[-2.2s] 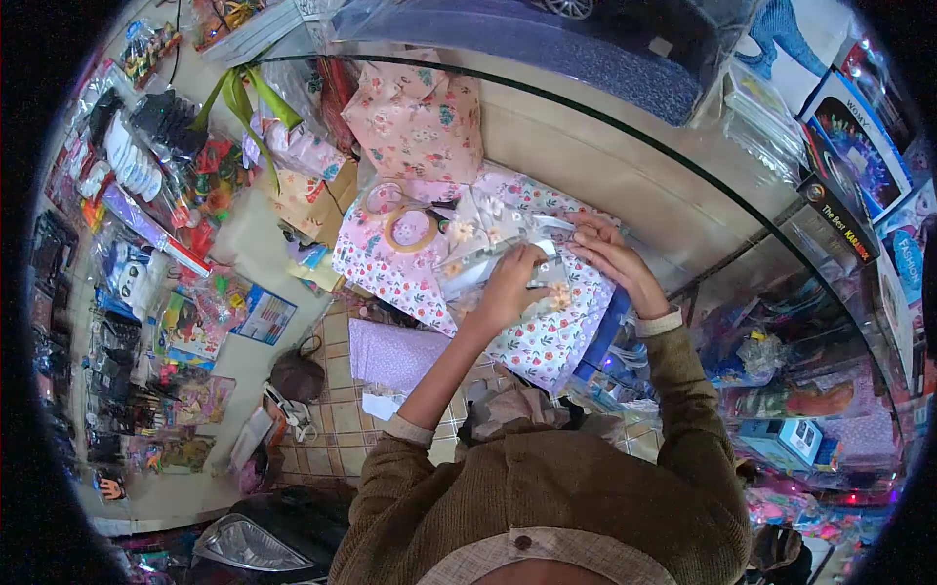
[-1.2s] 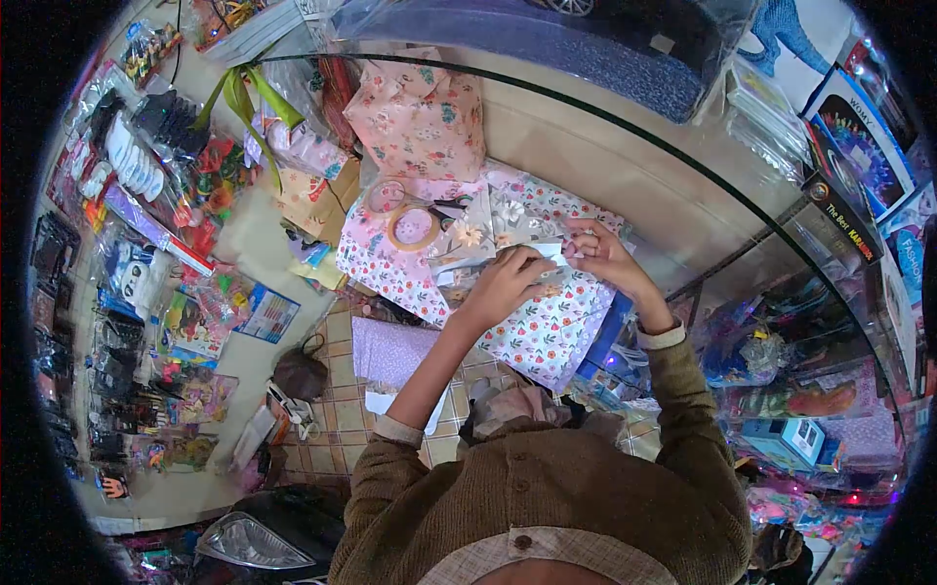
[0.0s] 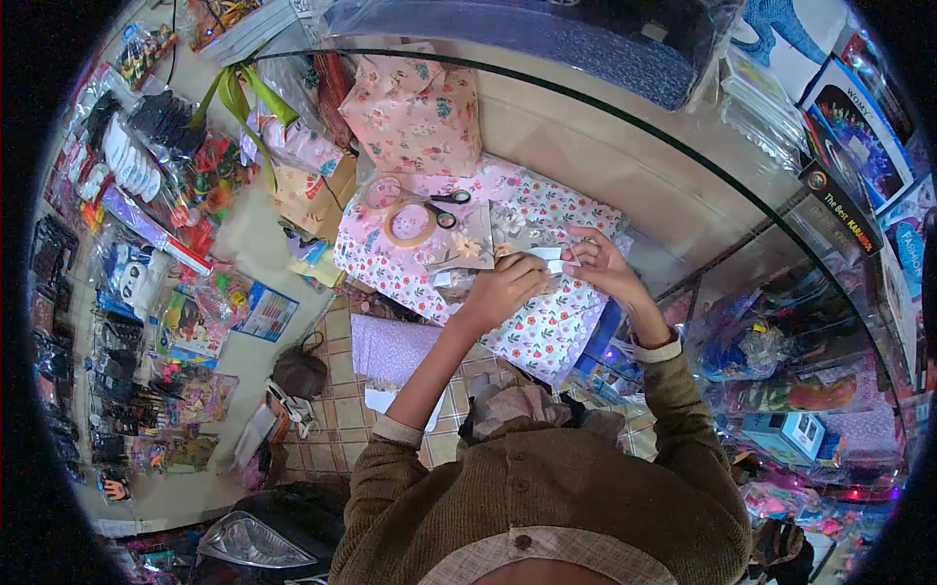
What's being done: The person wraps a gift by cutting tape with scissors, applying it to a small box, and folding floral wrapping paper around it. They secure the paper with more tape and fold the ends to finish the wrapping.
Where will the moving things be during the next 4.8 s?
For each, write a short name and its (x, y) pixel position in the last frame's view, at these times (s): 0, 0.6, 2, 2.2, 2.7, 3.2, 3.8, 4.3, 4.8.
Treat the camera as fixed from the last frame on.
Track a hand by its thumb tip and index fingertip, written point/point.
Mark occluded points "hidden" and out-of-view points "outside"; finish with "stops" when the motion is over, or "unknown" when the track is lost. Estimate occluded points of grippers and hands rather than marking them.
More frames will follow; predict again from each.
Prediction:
grey floral wrapping paper: (495, 253) (495, 242) (473, 241) stops
tan tape roll: (408, 222) (408, 222) (408, 222) (379, 222) (327, 251) (335, 244) (348, 243) (348, 254) (362, 283)
left hand: (540, 288)/(543, 279) (539, 273)/(541, 261) (361, 286)/(351, 272) (357, 276)/(332, 260) (342, 303)/(283, 250) (321, 267)/(303, 232) (341, 262)/(327, 252) (346, 272)/(335, 266) (311, 272)/(313, 266)
right hand: (569, 272)/(568, 232) (554, 269)/(569, 228) (416, 250)/(410, 239) (400, 245)/(391, 234) (346, 285)/(340, 265) (357, 281)/(345, 260) (377, 282)/(361, 262) (373, 290)/(367, 270) (377, 262)/(380, 281)

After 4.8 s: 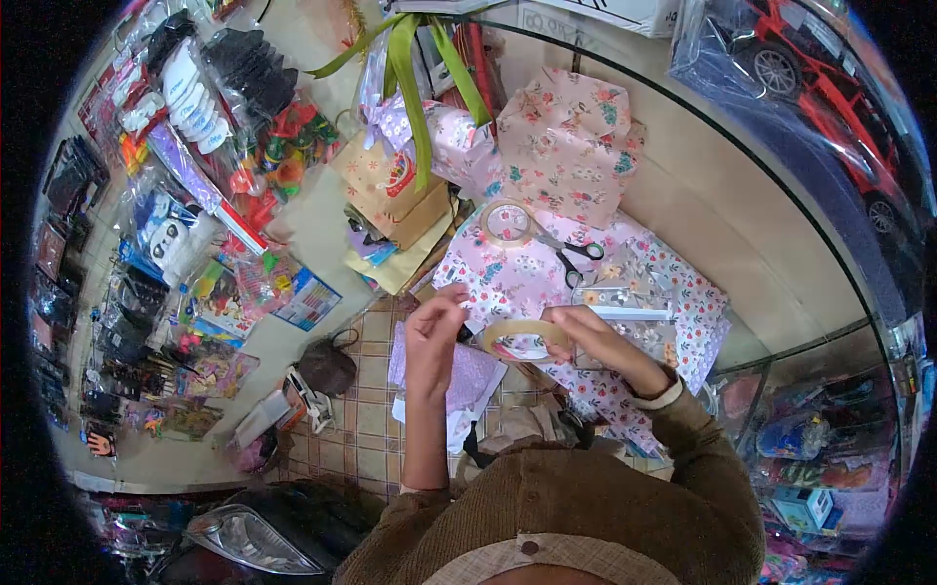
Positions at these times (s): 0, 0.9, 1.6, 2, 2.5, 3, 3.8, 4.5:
tan tape roll: (524, 341) (524, 260) stops
black-handled scissors: (562, 249) (562, 249) (558, 247) (572, 240) (528, 323) (513, 331) (516, 331) (514, 347)
left hand: (460, 314)/(462, 307) (395, 304)/(403, 290) (410, 328)/(416, 318) (409, 336)/(416, 318) (409, 335)/(415, 316) (408, 334)/(414, 315) (399, 328)/(408, 310) (400, 322)/(402, 305)
right hand: (550, 322)/(541, 340) (515, 285)/(510, 272) (572, 273)/(577, 239) (583, 258)/(589, 236) (540, 350)/(522, 350) (532, 349)/(506, 353) (521, 355)/(508, 352) (525, 371)/(512, 375)

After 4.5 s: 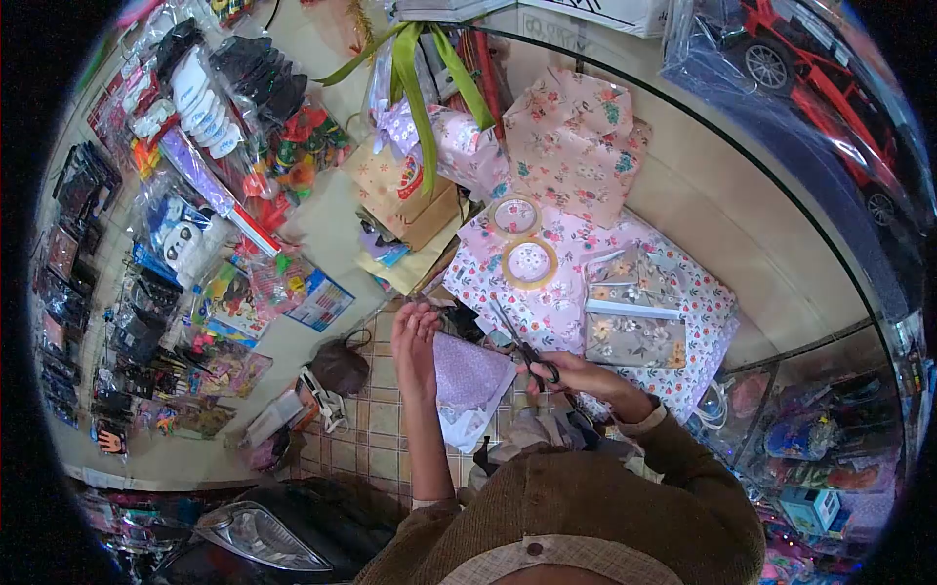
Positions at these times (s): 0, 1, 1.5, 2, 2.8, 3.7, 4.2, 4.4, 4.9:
black-handled scissors: (521, 345) (498, 318) (513, 297) (528, 288) (529, 282) (529, 285) (538, 301) (546, 317) (541, 329)
left hand: (409, 320)/(411, 304) (421, 341)/(435, 335) (432, 329)/(426, 309) (481, 343)/(433, 284) (480, 336)/(431, 287) (480, 333)/(437, 288) (475, 351)/(425, 286) (466, 361)/(426, 286) (480, 358)/(467, 288)
right hand: (532, 369)/(520, 373) (498, 349)/(485, 322) (506, 347)/(501, 330) (519, 325)/(495, 311) (534, 312)/(494, 299) (523, 322)/(499, 299) (532, 348)/(517, 318) (551, 368)/(547, 306) (554, 376)/(570, 333)

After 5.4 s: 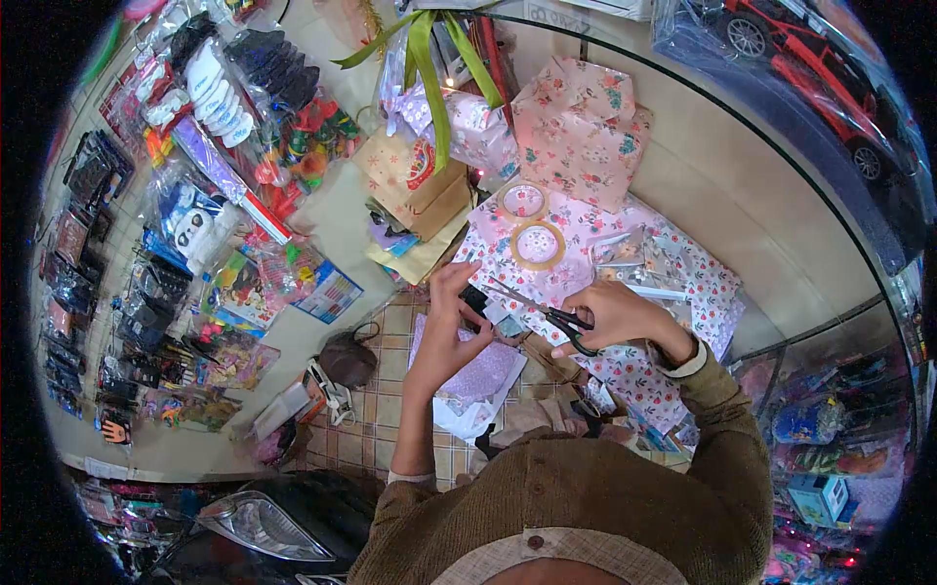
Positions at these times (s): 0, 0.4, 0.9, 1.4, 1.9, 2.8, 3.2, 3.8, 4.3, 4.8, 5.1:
black-handled scissors: (545, 310) (542, 307) (544, 303) (548, 304) (549, 299) (548, 283) (551, 240) stops
left hand: (486, 330)/(476, 261) (486, 324)/(481, 260) (487, 320)/(486, 258) (488, 321)/(482, 256) (479, 338)/(462, 267) (437, 319)/(420, 293) (457, 330)/(434, 279) (536, 353)/(516, 274) (617, 362)/(604, 288) (623, 336)/(595, 307) (635, 340)/(602, 304)
right hand: (563, 356)/(585, 327) (563, 351)/(592, 323) (563, 347)/(588, 323) (565, 347)/(585, 323) (585, 328)/(571, 288) (583, 302)/(569, 259) (572, 246)/(565, 223) (566, 327)/(547, 335) (639, 337)/(620, 346) (691, 315)/(678, 321) (726, 299)/(721, 292)

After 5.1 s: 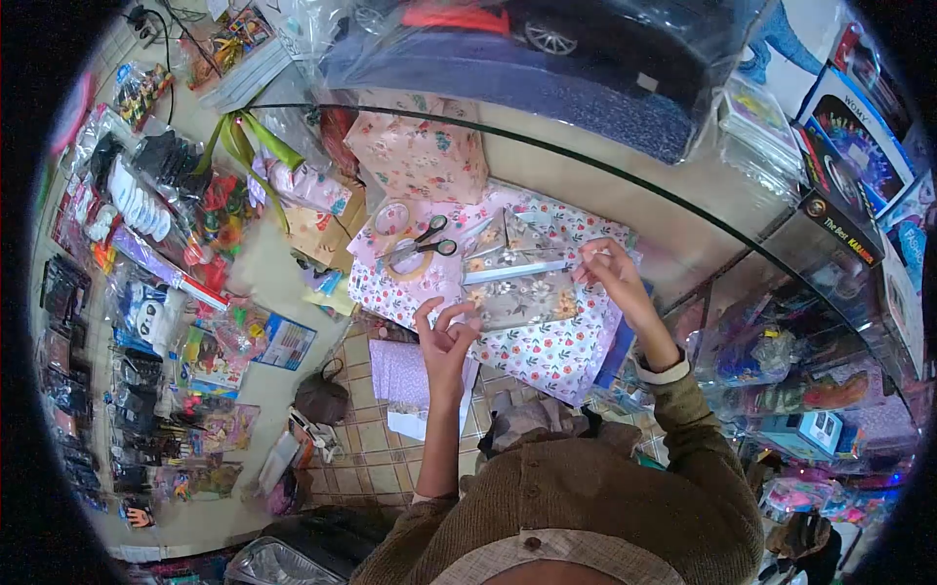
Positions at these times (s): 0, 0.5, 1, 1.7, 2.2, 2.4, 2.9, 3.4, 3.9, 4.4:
grey floral wrapping paper: (517, 272) (526, 270) (517, 270) (503, 270) (500, 277) (501, 278) (505, 300) (506, 295) (513, 287) (507, 283)
left hand: (478, 327)/(440, 300) (529, 305)/(489, 262) (552, 304)/(529, 249) (547, 312)/(532, 294) (544, 309)/(532, 293) (544, 310)/(533, 295) (548, 339)/(553, 331) (531, 315)/(525, 305) (521, 290)/(516, 277) (519, 286)/(514, 277)
right hand: (586, 258)/(583, 251) (568, 267)/(581, 218) (561, 222)/(557, 185) (564, 210)/(575, 181) (563, 256)/(572, 220) (564, 264)/(576, 229) (568, 282)/(603, 250) (567, 281)/(601, 251) (560, 277)/(588, 230) (559, 280)/(590, 226)

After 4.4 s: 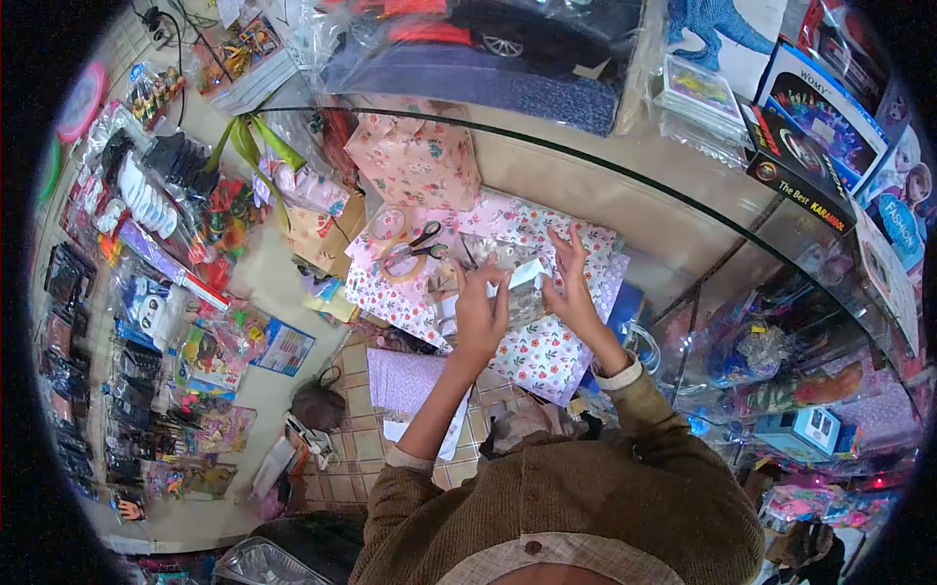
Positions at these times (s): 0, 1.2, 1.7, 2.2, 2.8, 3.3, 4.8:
grey floral wrapping paper: (495, 284) (475, 321) (470, 340) (489, 278) (481, 260) (497, 266) (505, 324)
left hand: (503, 282)/(498, 273) (506, 291)/(490, 279) (449, 298)/(422, 280) (459, 200)/(443, 189) (499, 240)/(495, 236) (488, 241)/(478, 237) (388, 382)/(356, 373)
right hand: (544, 279)/(571, 225) (505, 301)/(522, 247) (472, 319)/(463, 254) (478, 206)/(503, 148) (513, 238)/(523, 213) (526, 237)/(541, 197) (486, 298)/(452, 262)

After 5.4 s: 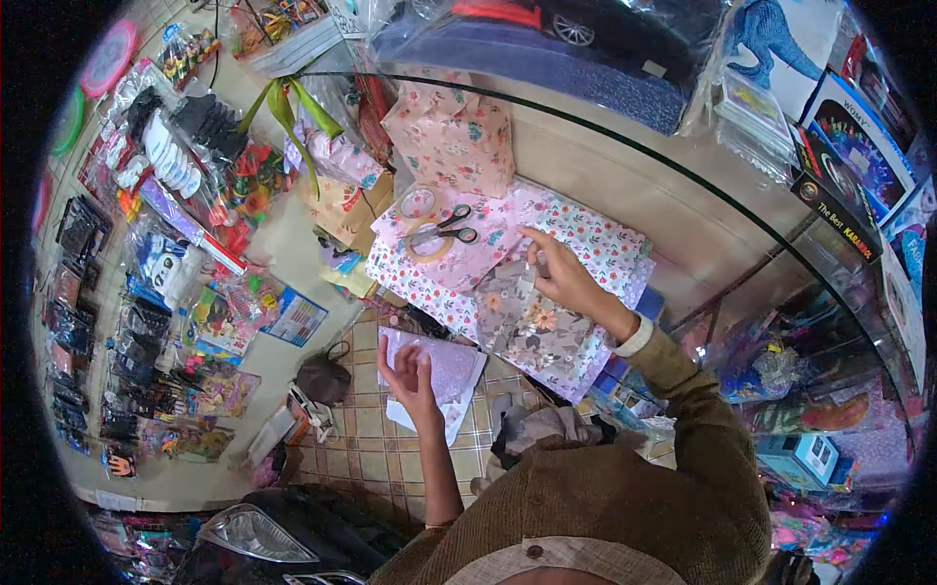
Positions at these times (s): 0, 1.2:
left hand: (428, 356)/(387, 337) (472, 340)/(492, 310)
right hand: (540, 274)/(522, 229) (562, 377)/(596, 357)

